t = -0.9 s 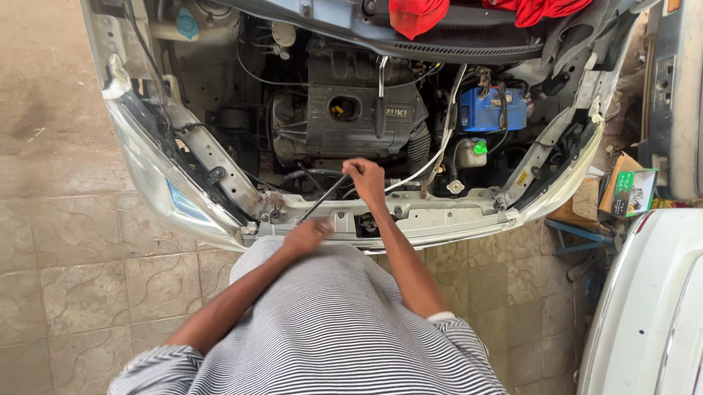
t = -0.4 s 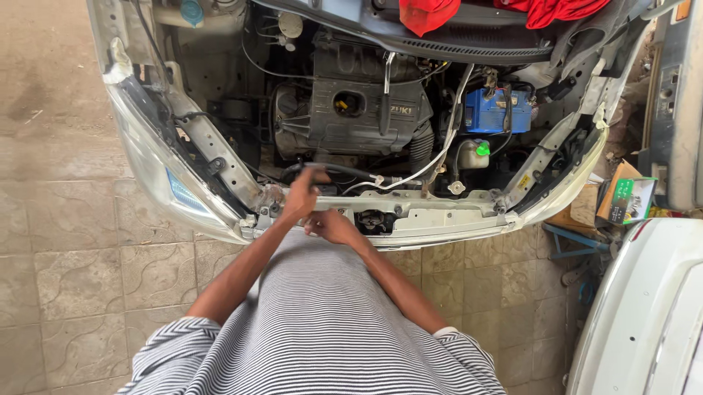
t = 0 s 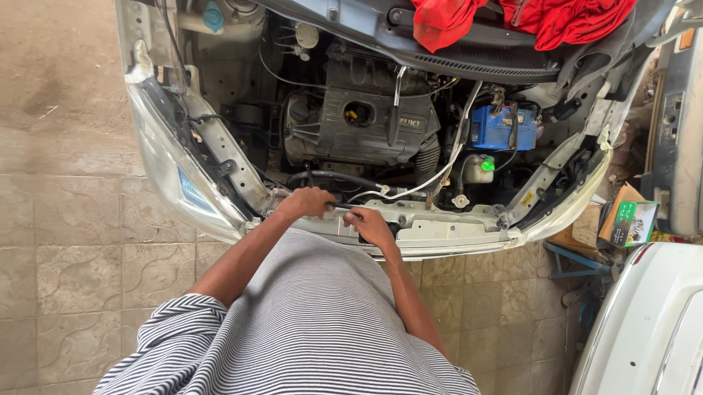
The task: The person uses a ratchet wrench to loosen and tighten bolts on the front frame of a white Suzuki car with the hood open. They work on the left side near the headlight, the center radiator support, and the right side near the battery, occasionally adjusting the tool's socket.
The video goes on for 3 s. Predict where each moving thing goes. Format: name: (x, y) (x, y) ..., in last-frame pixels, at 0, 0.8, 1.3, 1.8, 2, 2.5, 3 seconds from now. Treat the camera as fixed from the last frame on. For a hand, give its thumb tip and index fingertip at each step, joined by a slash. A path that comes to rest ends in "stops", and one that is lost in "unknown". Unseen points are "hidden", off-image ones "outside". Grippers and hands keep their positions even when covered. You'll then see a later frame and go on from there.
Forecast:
black-handled ratchet wrench: (323, 204) (284, 193) (284, 193) (287, 188) (291, 178) (283, 139) (294, 146)
left hand: (329, 212)/(333, 201) (296, 200)/(307, 199) (294, 198)/(311, 195) (296, 192)/(309, 189) (294, 180)/(304, 172) (291, 136)/(274, 112) (319, 165)/(332, 157)
right hand: (346, 215)/(346, 220) (313, 208)/(312, 192) (311, 207)/(312, 193) (312, 199)/(313, 190) (310, 184)/(308, 173) (289, 173)/(287, 177) (338, 175)/(339, 180)

